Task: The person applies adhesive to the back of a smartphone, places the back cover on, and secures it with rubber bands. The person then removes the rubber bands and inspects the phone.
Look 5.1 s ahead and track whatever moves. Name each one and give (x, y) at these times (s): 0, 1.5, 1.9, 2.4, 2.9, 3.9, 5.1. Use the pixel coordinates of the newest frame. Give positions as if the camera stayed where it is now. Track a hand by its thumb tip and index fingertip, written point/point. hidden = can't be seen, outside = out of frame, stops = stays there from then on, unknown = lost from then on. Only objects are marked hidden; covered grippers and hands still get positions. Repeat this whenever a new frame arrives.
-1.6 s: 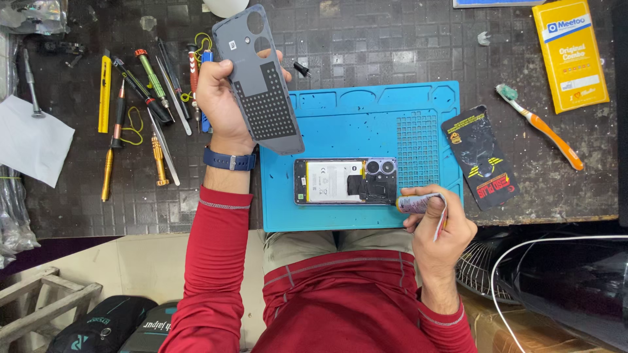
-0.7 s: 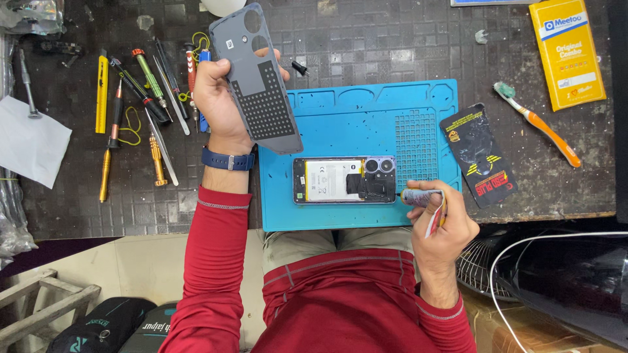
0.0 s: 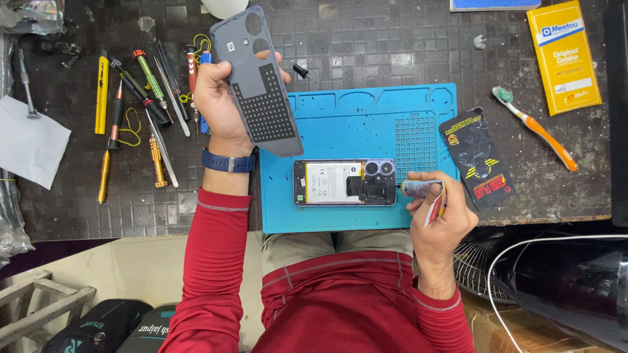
phone back cover: (256, 81) (256, 83) (257, 83) (258, 84) (259, 84) (264, 86) (269, 87)
adhesive tube: (425, 192) (424, 165) (420, 160) (410, 158) (398, 156) (375, 154) (355, 154)
left hand: (219, 63)/(266, 51) (220, 64)/(268, 52) (222, 64)/(268, 54) (223, 64)/(271, 54) (225, 66)/(274, 54) (229, 67)/(281, 57) (233, 66)/(287, 60)
right hand: (433, 177)/(427, 172) (429, 148)/(424, 146) (426, 144)/(420, 142) (416, 142)/(410, 139) (404, 150)/(399, 138) (380, 155)/(374, 136) (359, 156)/(352, 133)

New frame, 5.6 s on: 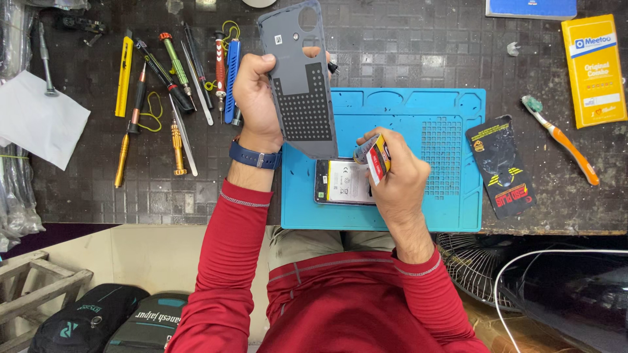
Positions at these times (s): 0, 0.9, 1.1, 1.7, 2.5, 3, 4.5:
phone back cover: (298, 79) (300, 80) (300, 80) (300, 80) (300, 80) (299, 80) (273, 69)
adhesive tube: (372, 154) (360, 155) (359, 155) (356, 155) (351, 157) (346, 158) (333, 179)
left hand: (266, 55)/(317, 51) (269, 57)/(318, 53) (270, 55)/(320, 52) (269, 54)/(317, 49) (269, 54)/(316, 52) (267, 55)/(314, 52) (237, 50)/(269, 29)
right hand: (373, 155)/(373, 130) (358, 154)/(360, 132) (356, 153)/(357, 132) (357, 159)/(355, 132) (350, 158)/(347, 134) (340, 161)/(342, 132) (327, 172)/(329, 157)

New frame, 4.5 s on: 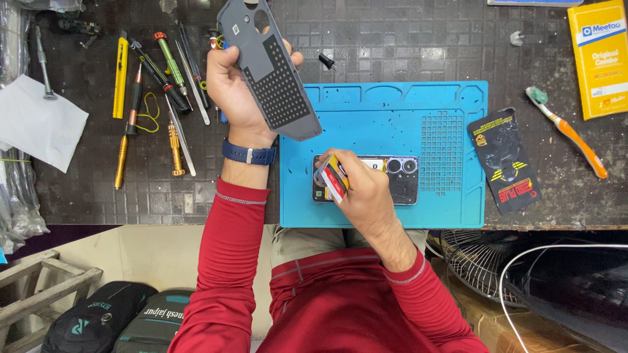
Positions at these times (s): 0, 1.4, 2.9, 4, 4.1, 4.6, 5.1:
adhesive tube: (331, 176) (342, 190) (368, 153) (350, 157) (351, 156) (360, 156) (367, 157)
right hand: (325, 170)/(326, 155) (331, 189)/(338, 170) (364, 153)/(363, 132) (344, 150)/(336, 135) (348, 153)/(339, 134) (362, 154)/(349, 133) (369, 154)/(357, 134)

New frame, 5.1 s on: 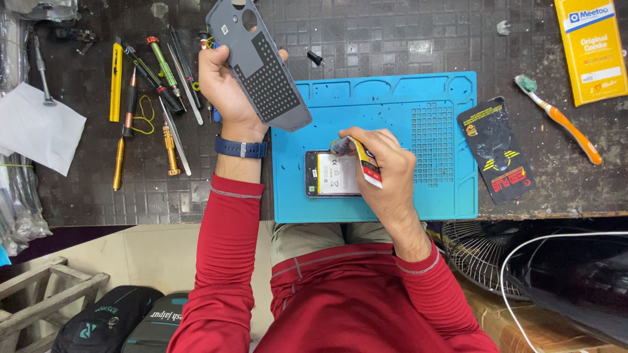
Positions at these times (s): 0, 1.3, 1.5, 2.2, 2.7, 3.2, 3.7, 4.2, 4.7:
adhesive tube: (357, 153) (384, 155) (389, 153) (415, 148) (453, 156) (446, 148) (438, 150) (449, 152) (477, 144)
left hand: (218, 46)/(247, 22) (218, 45)/(251, 24) (218, 44)/(251, 23) (212, 44)/(246, 22) (208, 45)/(237, 16) (199, 44)/(236, 18) (173, 45)/(232, 35) (163, 50)/(226, 28) (171, 44)/(234, 5)
right hand: (359, 150)/(345, 130) (384, 151)/(375, 129) (390, 145)/(383, 128) (411, 135)/(409, 125) (452, 145)/(451, 136) (444, 140)/(440, 129) (433, 141)/(431, 130) (452, 141)/(447, 135) (455, 140)/(475, 123)

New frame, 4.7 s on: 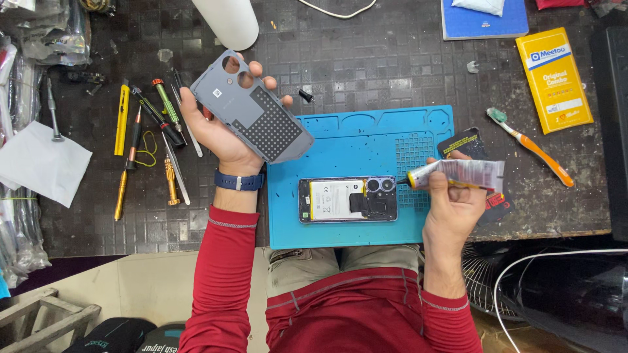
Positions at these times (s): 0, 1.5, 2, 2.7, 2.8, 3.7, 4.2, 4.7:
phone back cover: (250, 108) (250, 110) (250, 109) (249, 107) (249, 107) (262, 110) (348, 197) (351, 201)
adhesive tube: (456, 175) (425, 184) (431, 200) (432, 220) (433, 223) (481, 199) (512, 159) (512, 159)
left hand: (180, 92)/(236, 60) (182, 93)/(240, 65) (181, 93)/(240, 62) (181, 91)/(239, 60) (181, 91)/(239, 61) (233, 117)/(265, 70) (394, 228)/(386, 169) (397, 221)/(391, 176)
right hand: (436, 171)/(454, 155) (418, 175)/(421, 167) (424, 189)/(427, 179) (429, 213)/(428, 198) (428, 215)/(429, 201) (464, 196)/(495, 183) (496, 213)/(537, 208) (401, 216)/(409, 195)

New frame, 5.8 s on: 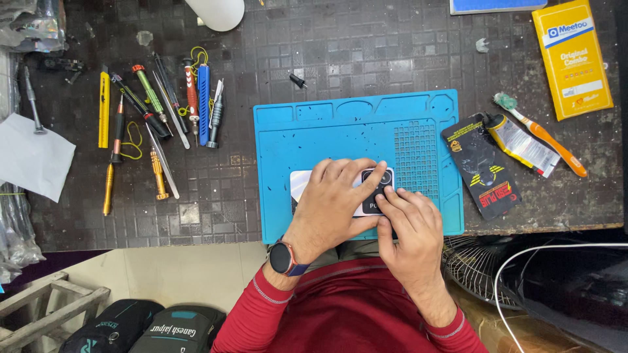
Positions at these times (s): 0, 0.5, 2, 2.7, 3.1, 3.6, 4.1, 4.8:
smartphone: (342, 193) (342, 193) (398, 220) (393, 210) (402, 207) (388, 214) (377, 222) (395, 194)
phone back cover: (342, 192) (342, 193) (398, 223) (394, 208) (402, 207) (388, 213) hidden hidden
left hand: (382, 218)/(385, 165) (364, 215)/(354, 164) (388, 226)/(400, 204) (366, 205)/(366, 194) (376, 207)/(379, 195) (360, 199)/(374, 194) (386, 211)/(388, 239) (350, 191)/(358, 179)
right hand: (383, 216)/(381, 196) (378, 219)/(380, 197) (441, 220)/(446, 200) (448, 196)/(443, 176) (453, 188)/(440, 175) (530, 180)/(523, 187) (446, 207)/(433, 183) (439, 193)/(456, 166)

